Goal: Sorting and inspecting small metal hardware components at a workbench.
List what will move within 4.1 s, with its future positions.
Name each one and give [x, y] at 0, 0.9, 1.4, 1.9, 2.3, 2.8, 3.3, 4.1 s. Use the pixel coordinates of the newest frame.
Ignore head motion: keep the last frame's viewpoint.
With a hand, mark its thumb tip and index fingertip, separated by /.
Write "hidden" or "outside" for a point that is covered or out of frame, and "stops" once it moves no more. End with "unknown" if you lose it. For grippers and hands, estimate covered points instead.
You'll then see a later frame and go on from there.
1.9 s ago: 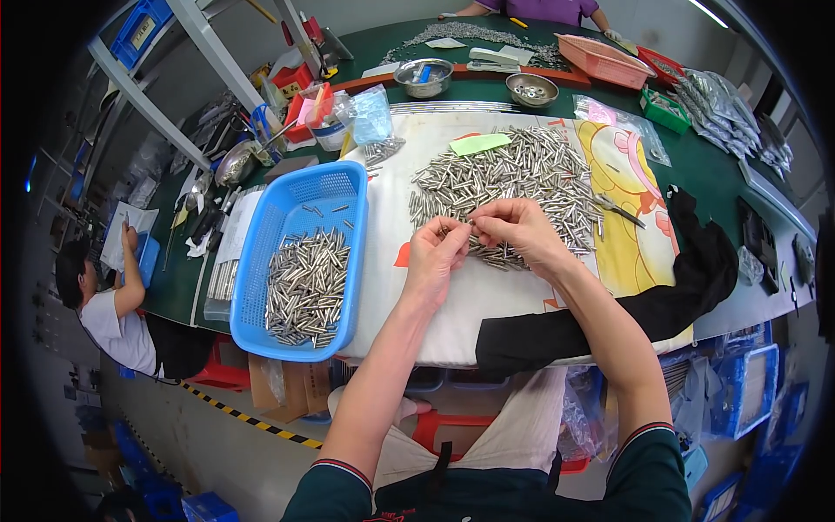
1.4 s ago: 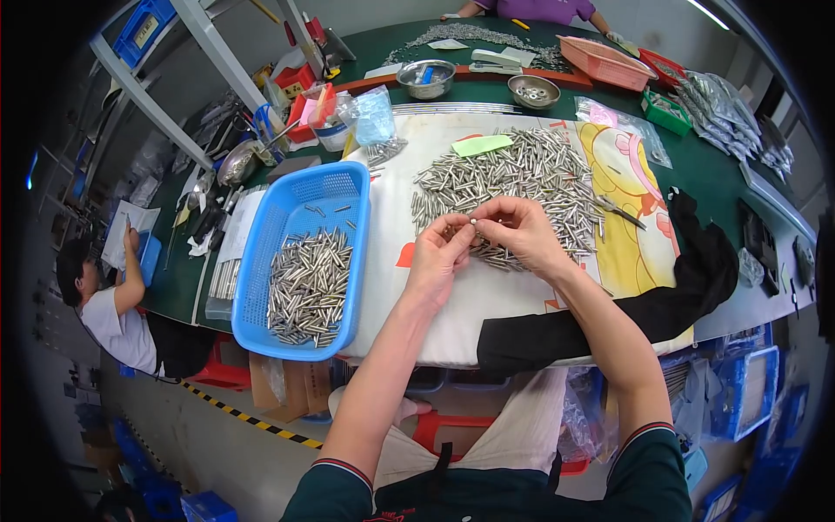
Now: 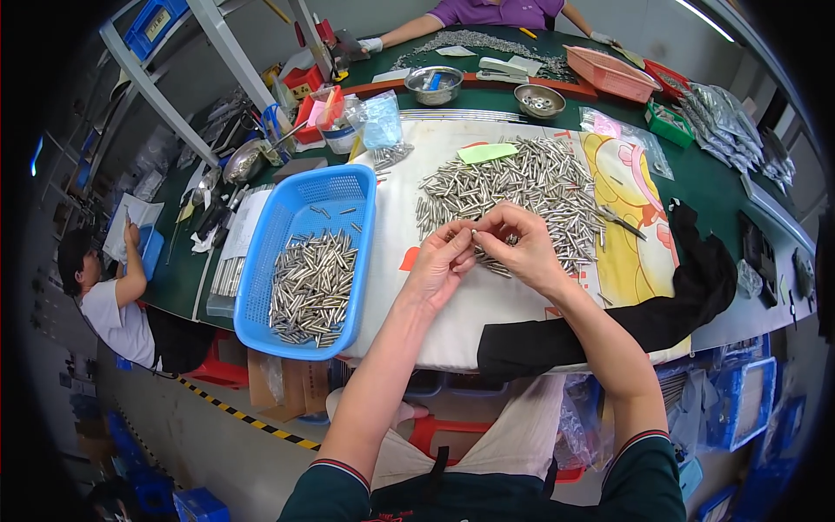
bunch of small metal pins: [472, 236] [473, 233] [475, 232] [475, 236] [478, 232] [452, 242] [463, 250] hidden
small metal pin: hidden hidden hidden hidden [481, 226] [392, 185] [388, 179] [388, 179]
left hand: [462, 229]/[470, 226] [462, 230]/[463, 222] [466, 230]/[466, 224] [467, 231]/[467, 225] [469, 231]/[470, 225] [435, 219]/[460, 228] [449, 227]/[472, 237] [330, 258]/[319, 234]
right hand: [478, 238]/[479, 234] [478, 235]/[477, 231] [479, 235]/[478, 234] [482, 236]/[480, 238] [478, 237]/[483, 235] [397, 181]/[402, 177] [445, 167]/[451, 168] [515, 247]/[519, 246]

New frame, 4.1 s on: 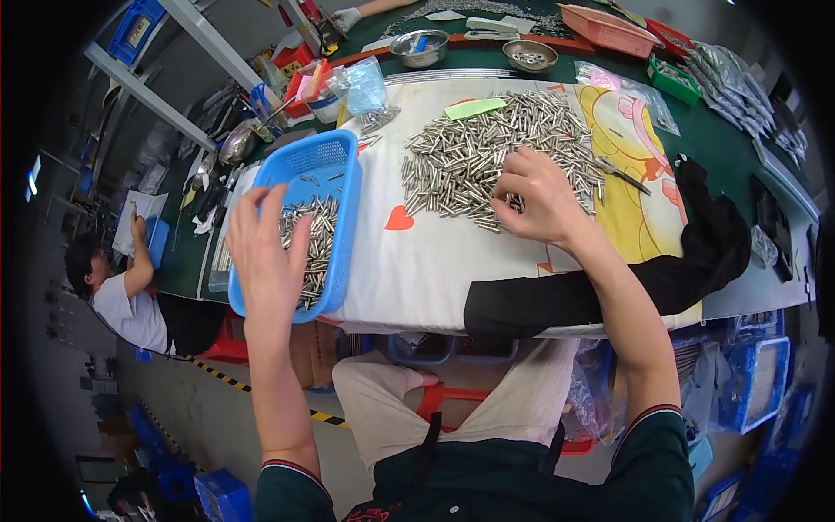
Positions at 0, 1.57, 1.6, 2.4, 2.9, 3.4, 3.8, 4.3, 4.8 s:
bunch of small metal pins: hidden hidden hidden [497, 213] [603, 236] [591, 243] [576, 222] [492, 171] [500, 173]
left hand: [304, 219]/[291, 196] [461, 247]/[452, 240] [462, 246]/[453, 239] [446, 238]/[450, 232] [458, 227]/[461, 224] [458, 233]/[464, 229] [459, 231]/[464, 226] [483, 172]/[484, 161] [486, 176]/[488, 164]
right hand: [501, 199]/[505, 198] [498, 227]/[508, 221] [497, 229]/[507, 223] [509, 232]/[510, 232] [609, 239]/[611, 236] [602, 255]/[597, 253] [580, 233]/[579, 234] [501, 176]/[497, 160] [502, 180]/[501, 164]

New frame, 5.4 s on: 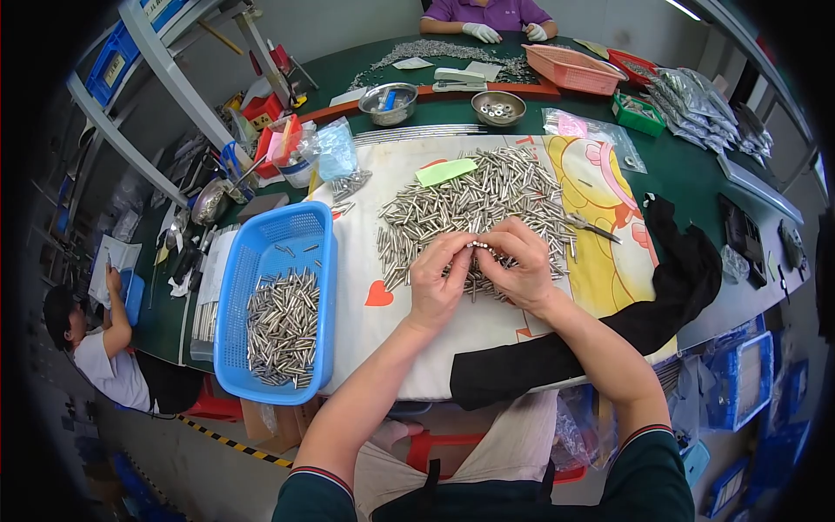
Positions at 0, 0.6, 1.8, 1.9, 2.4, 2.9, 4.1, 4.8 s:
bunch of small metal pins: [478, 245] [473, 251] [477, 262] [476, 262] [474, 261] [475, 249] [486, 257] [477, 247]
left hand: [464, 250]/[466, 236] [460, 249]/[471, 245] [468, 260]/[479, 255] [469, 261]/[478, 256] [470, 265]/[478, 261] [458, 251]/[468, 244] [475, 272]/[487, 266] [469, 263]/[479, 253]
right hand: [479, 251]/[479, 240] [477, 256]/[483, 257] [483, 256]/[486, 257] [482, 258]/[486, 258] [480, 258]/[480, 256] [487, 241]/[491, 257] [485, 256]/[480, 264] [493, 240]/[484, 239]

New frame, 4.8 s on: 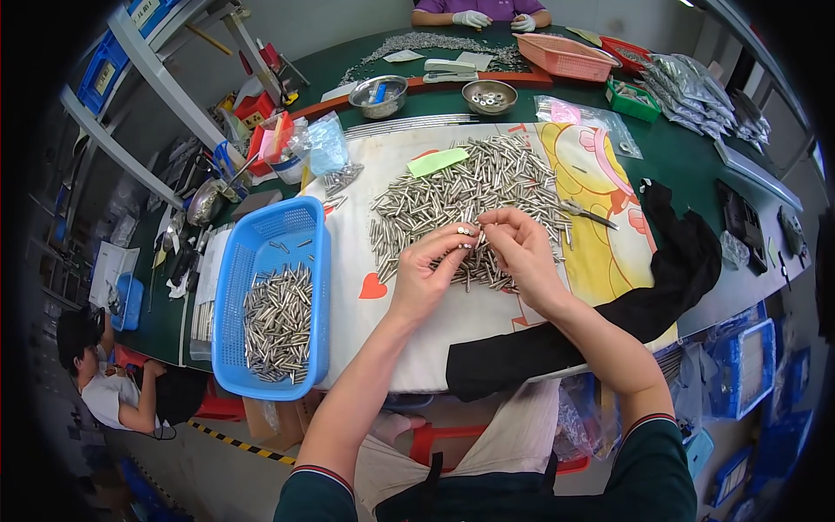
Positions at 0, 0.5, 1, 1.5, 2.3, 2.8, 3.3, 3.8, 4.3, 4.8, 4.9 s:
bunch of small metal pins: [470, 238] [469, 244] [363, 287] [396, 301] [422, 324] [447, 287] [435, 241] [436, 251] [440, 253] stops
small metal pin: hidden hidden hidden hidden [426, 329] [467, 351] stops
left hand: [462, 253]/[472, 243] [463, 260]/[470, 247] [349, 305]/[358, 294] [385, 309]/[390, 300] [412, 326]/[413, 318] [442, 289]/[450, 283] [428, 249]/[435, 238] [430, 254]/[438, 244] [438, 257]/[448, 243] [449, 270]/[447, 233] [448, 271]/[444, 232]
right hand: [485, 229]/[476, 229] [472, 236]/[468, 230] [480, 235]/[481, 236] [472, 311]/[474, 312] [506, 235]/[502, 231] [467, 200]/[464, 195] [446, 252]/[444, 240] [446, 256]/[441, 245] [448, 254]/[447, 248] [445, 257]/[449, 259] [447, 246]/[450, 256]

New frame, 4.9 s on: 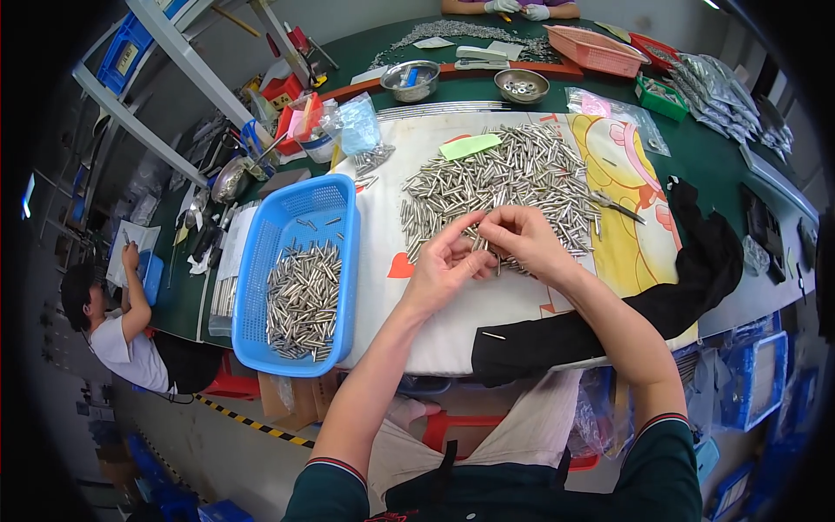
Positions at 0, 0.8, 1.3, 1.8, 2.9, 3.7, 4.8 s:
bunch of small metal pins: [475, 239] [485, 253] [438, 235] hidden hidden hidden hidden
bunch of small metal pins: hidden hidden hidden hidden [432, 282] [418, 262] [446, 254]
left hand: [479, 254]/[475, 214] [477, 260]/[491, 246] [437, 242]/[444, 238] [296, 287]/[285, 268] [425, 293]/[429, 283] [416, 271]/[412, 267] [439, 262]/[443, 256]
right hand: [479, 228]/[480, 238] [477, 239]/[477, 249] [482, 224]/[464, 233] [487, 251]/[486, 246] [484, 274]/[488, 271] [481, 278]/[486, 277] [478, 278]/[480, 275]

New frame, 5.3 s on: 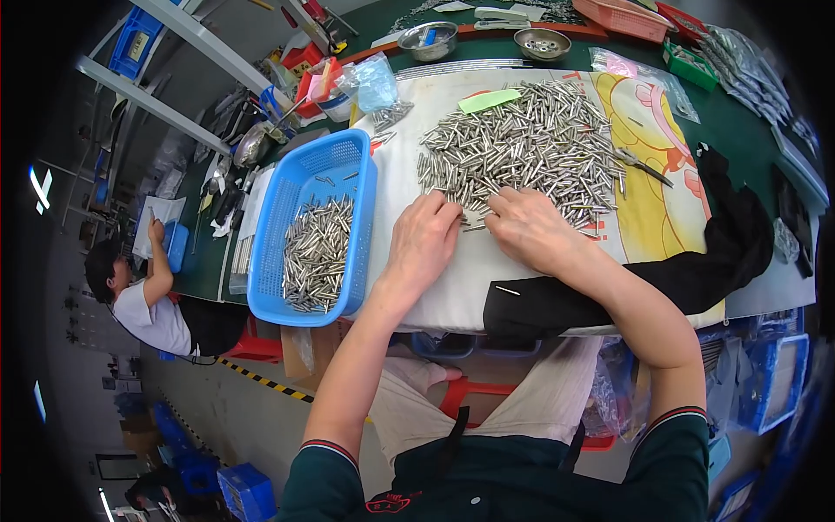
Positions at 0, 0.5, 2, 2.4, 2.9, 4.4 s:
bunch of small metal pins: [458, 215] [470, 227] [485, 187] [483, 189] stops
left hand: [450, 221]/[451, 216] [450, 230]/[451, 226] [471, 193]/[481, 186] [478, 199]/[483, 187] stops
right hand: [495, 231]/[499, 229] [493, 237]/[495, 234] [483, 199]/[494, 197] [487, 195]/[494, 195] [490, 193]/[492, 187] [484, 204]/[486, 190]

